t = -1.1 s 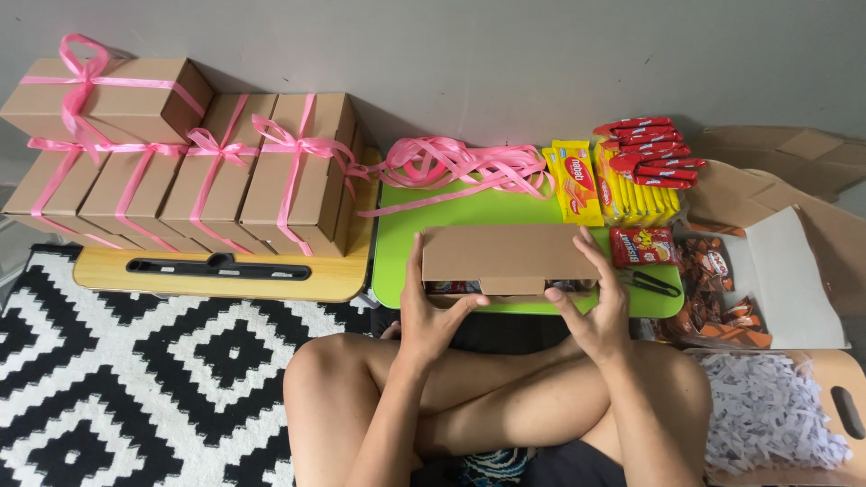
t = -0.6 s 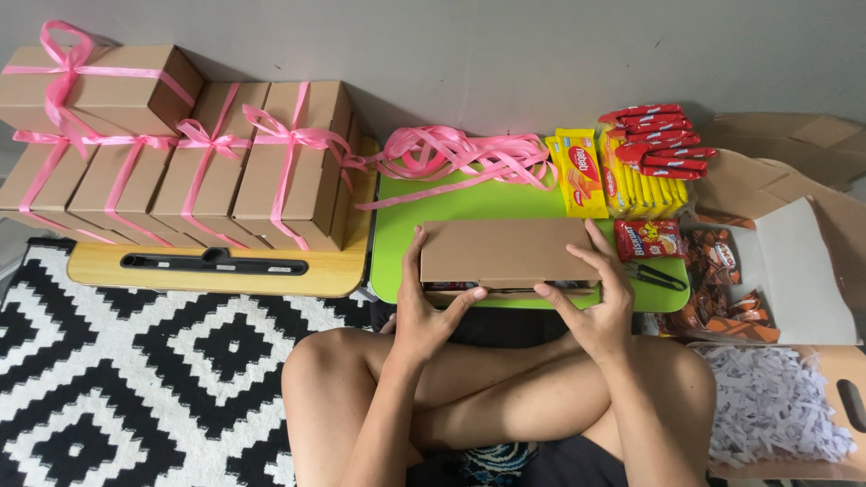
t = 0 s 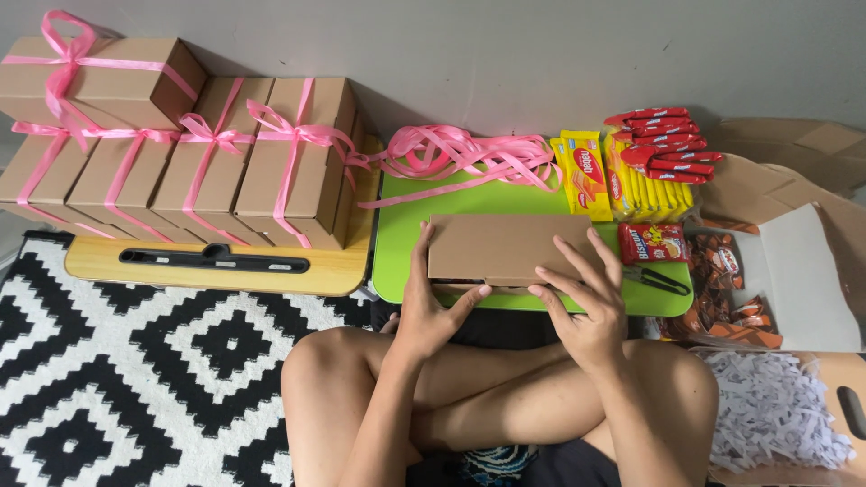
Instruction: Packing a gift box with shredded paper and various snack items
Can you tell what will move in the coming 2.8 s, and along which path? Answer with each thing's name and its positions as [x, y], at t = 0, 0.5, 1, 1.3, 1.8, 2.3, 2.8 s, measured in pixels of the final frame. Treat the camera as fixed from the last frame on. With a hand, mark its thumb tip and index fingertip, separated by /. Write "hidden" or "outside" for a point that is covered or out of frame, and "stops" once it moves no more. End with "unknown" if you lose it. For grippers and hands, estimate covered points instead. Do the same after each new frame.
left hand: [491, 291]/[431, 223] [488, 289]/[431, 224] [479, 284]/[431, 223] [479, 286]/[431, 224] [479, 289]/[430, 225] [488, 273]/[423, 233] [487, 276]/[423, 242]
right hand: [530, 286]/[535, 272] [529, 286]/[533, 275] [515, 280]/[515, 274] [498, 282]/[498, 274] [504, 284]/[507, 272] [525, 274]/[570, 243] [525, 279]/[566, 249]

